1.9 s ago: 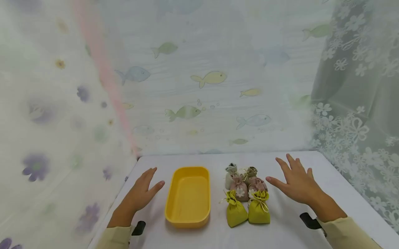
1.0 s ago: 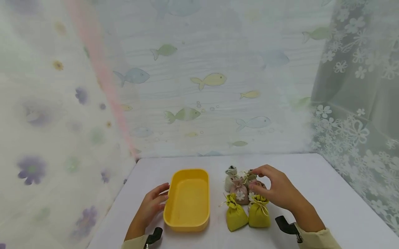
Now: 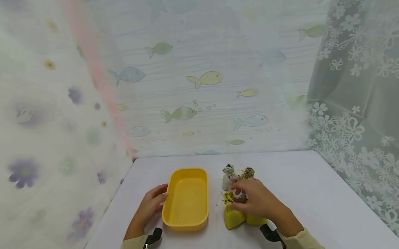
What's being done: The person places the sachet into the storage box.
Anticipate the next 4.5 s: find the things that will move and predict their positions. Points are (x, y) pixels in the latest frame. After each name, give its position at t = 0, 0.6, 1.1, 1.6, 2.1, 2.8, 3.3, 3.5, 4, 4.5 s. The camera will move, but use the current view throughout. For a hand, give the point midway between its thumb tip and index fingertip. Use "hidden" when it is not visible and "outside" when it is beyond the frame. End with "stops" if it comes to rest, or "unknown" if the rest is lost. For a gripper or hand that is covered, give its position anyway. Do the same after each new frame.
yellow-green drawstring sachet: (233, 216) (233, 216) (232, 215) (232, 212) (225, 200) (217, 181) (203, 177) (198, 178) (191, 181) (187, 182)
right hand: (228, 198) (227, 202) (226, 199) (227, 197) (225, 186) (215, 169) (201, 164) (195, 165) (189, 169) (186, 172)

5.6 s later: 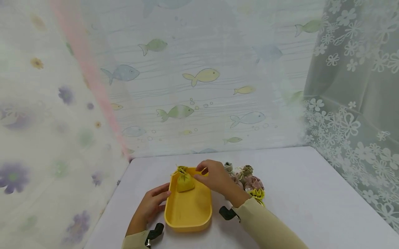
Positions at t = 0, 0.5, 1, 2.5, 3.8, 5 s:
yellow-green drawstring sachet: (258, 197) (258, 197) (258, 197) (255, 210) (245, 204) (216, 183)
right hand: (194, 174) (215, 182) (236, 187) (248, 191) (243, 190) (214, 170)

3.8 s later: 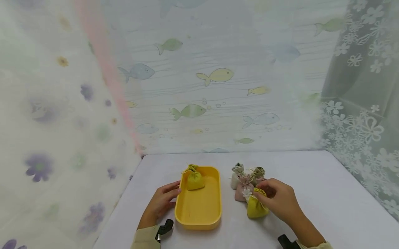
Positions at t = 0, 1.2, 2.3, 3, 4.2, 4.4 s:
yellow-green drawstring sachet: (256, 206) (227, 182) (211, 177) (208, 182) stops
right hand: (254, 191) (225, 170) (208, 164) (204, 168) (205, 171) (206, 171)

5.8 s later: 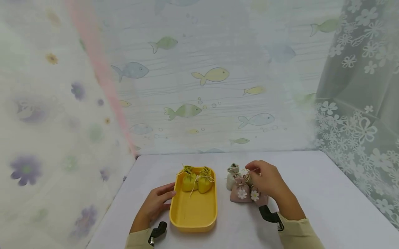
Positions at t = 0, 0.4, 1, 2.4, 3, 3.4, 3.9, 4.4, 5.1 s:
pink sachet with white flower: (240, 191) (240, 191) (241, 193) (235, 188) (227, 184) (224, 183) (212, 183) (201, 186) (193, 192)
right hand: (247, 170) (243, 176) (236, 178) (231, 173) (222, 169) (216, 168) (206, 169) (194, 171) (187, 178)

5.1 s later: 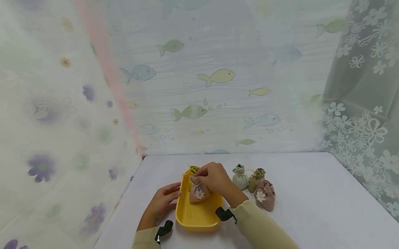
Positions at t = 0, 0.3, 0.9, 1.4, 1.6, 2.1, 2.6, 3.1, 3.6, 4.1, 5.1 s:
right hand: (193, 178) (193, 180) (194, 179) (202, 178) (206, 180) (219, 181) (236, 180) (254, 174) (267, 180) (267, 187) (263, 187)

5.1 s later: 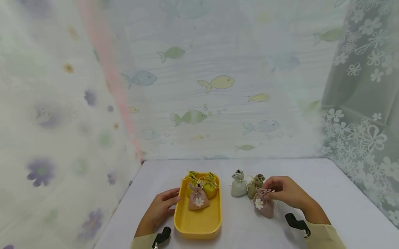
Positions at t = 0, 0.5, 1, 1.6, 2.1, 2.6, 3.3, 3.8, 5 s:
pink sachet with white flower: (264, 203) (262, 205) (260, 205) (244, 199) (235, 198) (223, 196) (214, 197) (213, 198) (213, 205)
right hand: (262, 193) (261, 193) (259, 191) (245, 187) (235, 184) (224, 182) (212, 185) (211, 187) (211, 194)

